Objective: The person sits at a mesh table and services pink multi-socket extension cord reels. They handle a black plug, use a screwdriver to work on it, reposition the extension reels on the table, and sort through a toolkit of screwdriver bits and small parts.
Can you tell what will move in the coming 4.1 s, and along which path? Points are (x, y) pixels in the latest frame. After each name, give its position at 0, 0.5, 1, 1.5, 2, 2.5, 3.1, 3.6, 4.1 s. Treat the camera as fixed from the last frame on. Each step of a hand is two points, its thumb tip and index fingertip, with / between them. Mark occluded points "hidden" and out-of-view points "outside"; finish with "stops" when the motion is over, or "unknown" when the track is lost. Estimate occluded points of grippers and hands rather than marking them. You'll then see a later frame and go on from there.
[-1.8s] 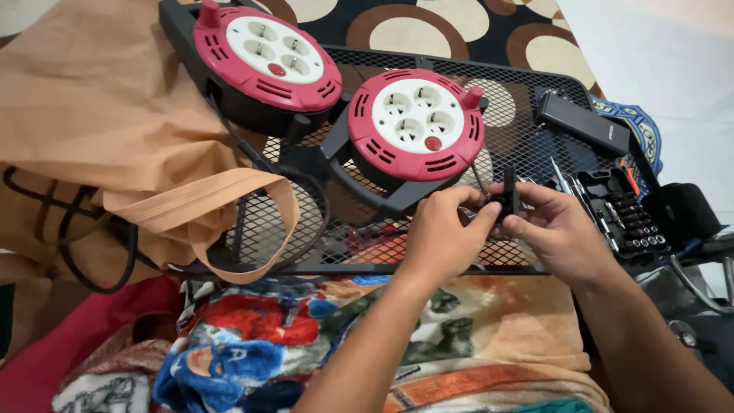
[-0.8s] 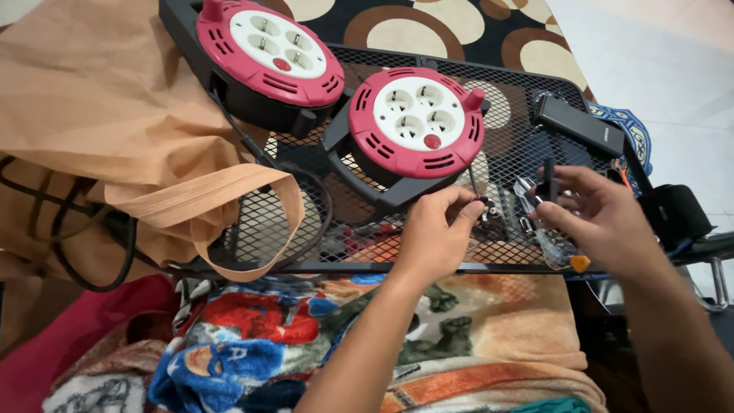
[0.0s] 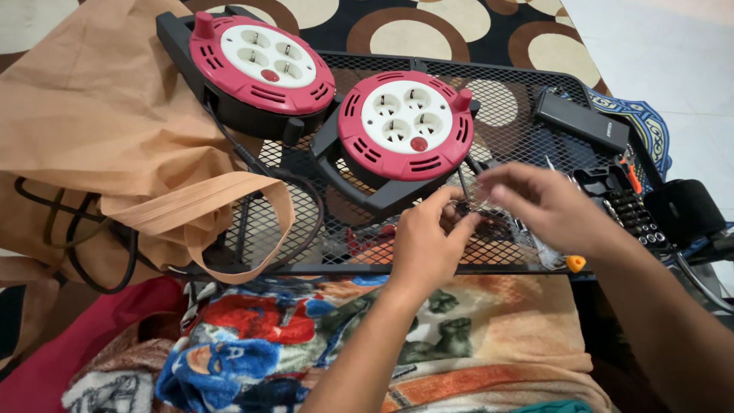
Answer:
plug pin insert on black cord: (469, 211) (477, 213) (479, 209) (461, 220) (441, 224) (425, 228) (432, 242) (461, 236) (476, 274)
left hand: (477, 218)/(466, 204) (467, 211)/(466, 202) (463, 207)/(473, 196) (458, 239)/(449, 186) (434, 236)/(428, 201) (418, 232)/(418, 212) (439, 255)/(431, 233) (426, 194)/(442, 143) (427, 185)/(438, 139)
right hand: (492, 197)/(479, 181) (489, 212)/(484, 200) (487, 214)/(493, 191) (471, 228)/(474, 202) (457, 224)/(445, 199) (437, 226)/(431, 215) (453, 231)/(438, 221) (449, 203)/(438, 205) (459, 241)/(459, 263)

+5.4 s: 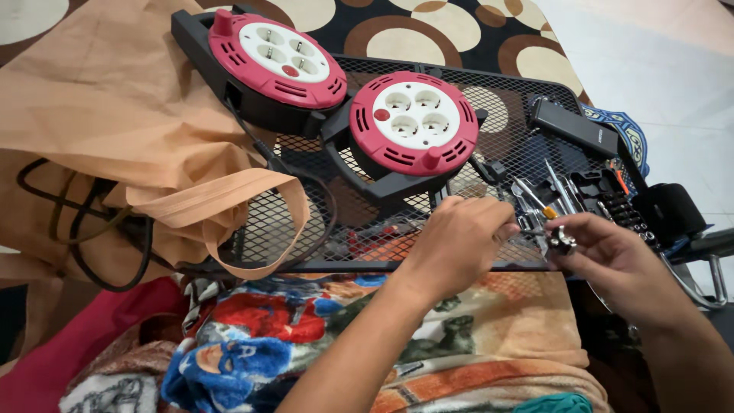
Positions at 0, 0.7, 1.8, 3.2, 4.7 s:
plug pin insert on black cord: (561, 240) (505, 224) (503, 225) (492, 231) (503, 223)
slim silver screwdriver: (561, 189) (561, 189) (557, 185) (544, 237) (540, 228)
left hand: (510, 228)/(508, 227) (497, 224)/(491, 219) (509, 234)/(488, 225) (497, 246)/(496, 222) (489, 232)/(499, 219)
right hand: (562, 259)/(548, 231) (559, 229)/(554, 203) (558, 206)/(571, 202) (547, 244)/(545, 242) (563, 239)/(558, 224)

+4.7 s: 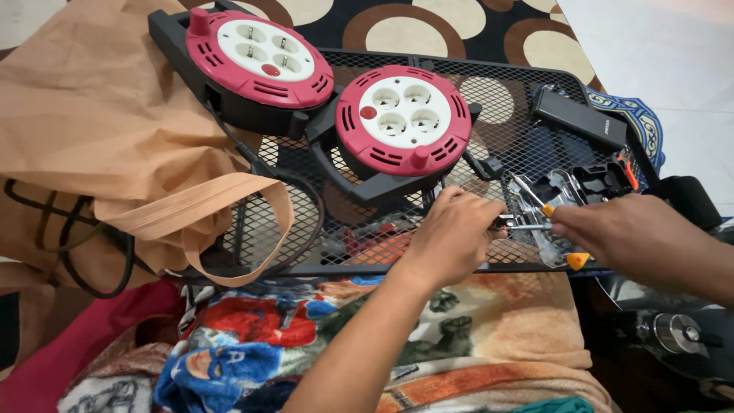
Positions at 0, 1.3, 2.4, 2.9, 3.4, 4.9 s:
plug pin insert on black cord: (502, 223) (511, 215) (509, 211) (507, 209) (512, 210) (521, 224)
slim silver screwdriver: (541, 227) (534, 216) (539, 214) (541, 213) (552, 213) (559, 229)
left hand: (488, 232)/(498, 218) (507, 222)/(504, 216) (506, 220)/(502, 213) (507, 218)/(505, 205) (514, 220)/(508, 199) (529, 232)/(515, 219)
right hand: (567, 237)/(563, 221) (569, 229)/(561, 218) (555, 226)/(565, 217) (558, 225)/(570, 212) (565, 227)/(566, 214) (572, 231)/(589, 254)

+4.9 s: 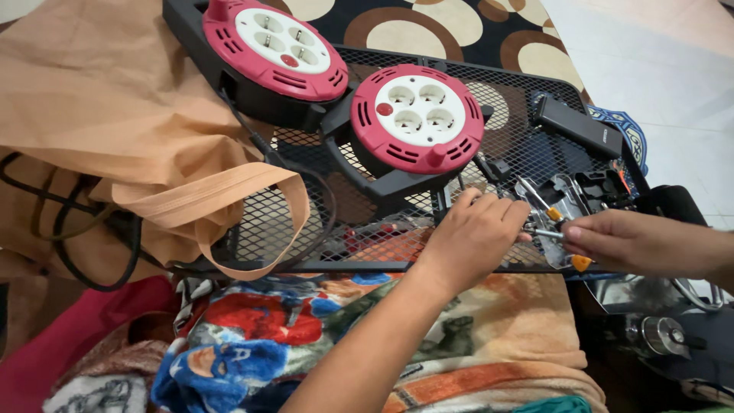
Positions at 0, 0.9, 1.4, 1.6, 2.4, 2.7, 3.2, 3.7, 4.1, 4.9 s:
plug pin insert on black cord: (522, 227) (508, 227) (508, 220) (511, 221) (509, 224) (514, 226) (501, 232) (511, 215) (512, 224) (526, 221)
slim silver screwdriver: (553, 234) (546, 233) (544, 228) (542, 231) (537, 232) (537, 238) (539, 235) (563, 213) (551, 227) (557, 231)
left hand: (529, 236)/(517, 223) (509, 234)/(497, 226) (507, 229)/(501, 219) (508, 229)/(503, 218) (504, 232)/(501, 220) (519, 235)/(515, 218) (508, 239)/(491, 229) (508, 219)/(501, 206) (512, 232)/(505, 216) (528, 234)/(516, 214)
right hand: (565, 236)/(580, 258) (564, 250)/(543, 217) (556, 240)/(564, 228) (546, 243)/(561, 239) (550, 246)/(561, 238) (541, 240)/(551, 270) (533, 251)/(535, 238) (538, 232)/(541, 233) (524, 238)/(530, 249) (550, 240)/(550, 253)

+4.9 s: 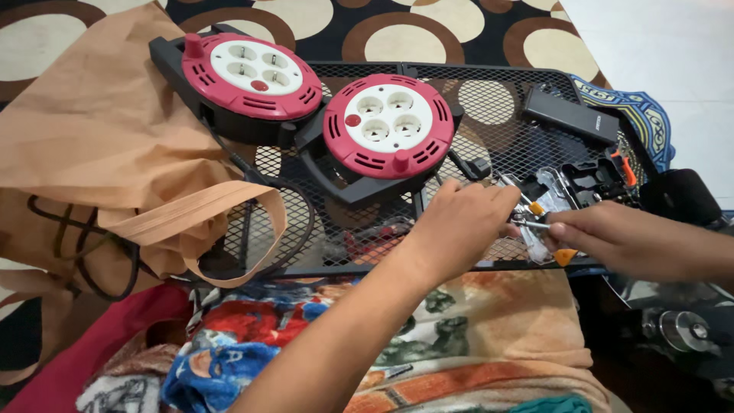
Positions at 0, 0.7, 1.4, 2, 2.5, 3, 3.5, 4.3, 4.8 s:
plug pin insert on black cord: (515, 217) (500, 209) (484, 201) (470, 206) (472, 206) (455, 213) (439, 220) stops
slim silver screwdriver: (540, 226) (572, 187) (546, 184) stops
yellow and black T-handle screwdriver: (547, 218) (547, 218) (547, 218) (554, 218) (614, 219) (583, 230) (598, 232) (621, 235) (607, 230)
left hand: (519, 230)/(505, 211) (500, 241)/(501, 205) (493, 216)/(490, 191) (494, 219)/(488, 188) (491, 215)/(484, 196) (536, 233)/(541, 190) (570, 246)/(564, 228) (563, 255)/(581, 229) (573, 245)/(584, 222)
right hand: (552, 234)/(556, 248) (579, 198)/(573, 201) (552, 201)/(561, 179) (569, 229)/(589, 225) (633, 232)/(626, 210) (593, 247)/(582, 230) (580, 259)/(572, 238) (583, 270)/(576, 245) (591, 257)/(586, 241)

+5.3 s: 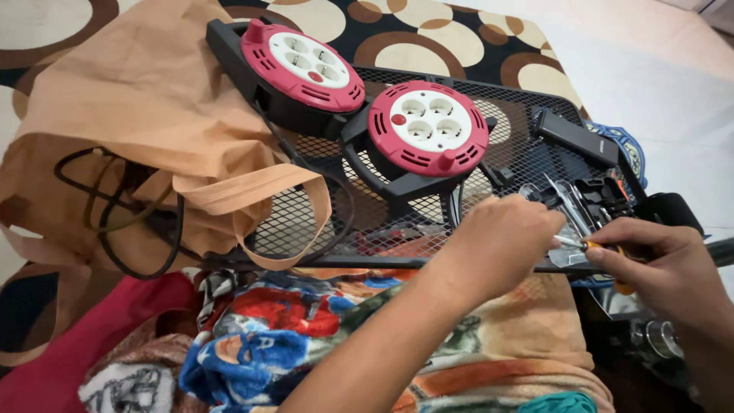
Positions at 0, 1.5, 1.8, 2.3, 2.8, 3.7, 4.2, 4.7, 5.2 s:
plug pin insert on black cord: hidden hidden hidden hidden (502, 213) (494, 190) (502, 184) stops
yellow and black T-handle screwdriver: (599, 249) (584, 245) (578, 252) (614, 244) (569, 238) (543, 217) (561, 213) stops
left hand: (556, 242)/(547, 238) (548, 229)/(538, 232) (539, 236)/(535, 229) (458, 226)/(473, 216) (503, 226)/(492, 209) (504, 207)/(493, 183) (503, 193)/(499, 182) (501, 186)/(504, 173) (505, 198)/(506, 180)
right hand: (594, 254)/(589, 248) (592, 256)/(601, 251) (568, 263)/(561, 246) (609, 244)/(599, 240) (578, 244)/(568, 230) (554, 224)/(543, 215) (571, 218)/(560, 208) (572, 225)/(565, 211) (574, 223)/(563, 212)

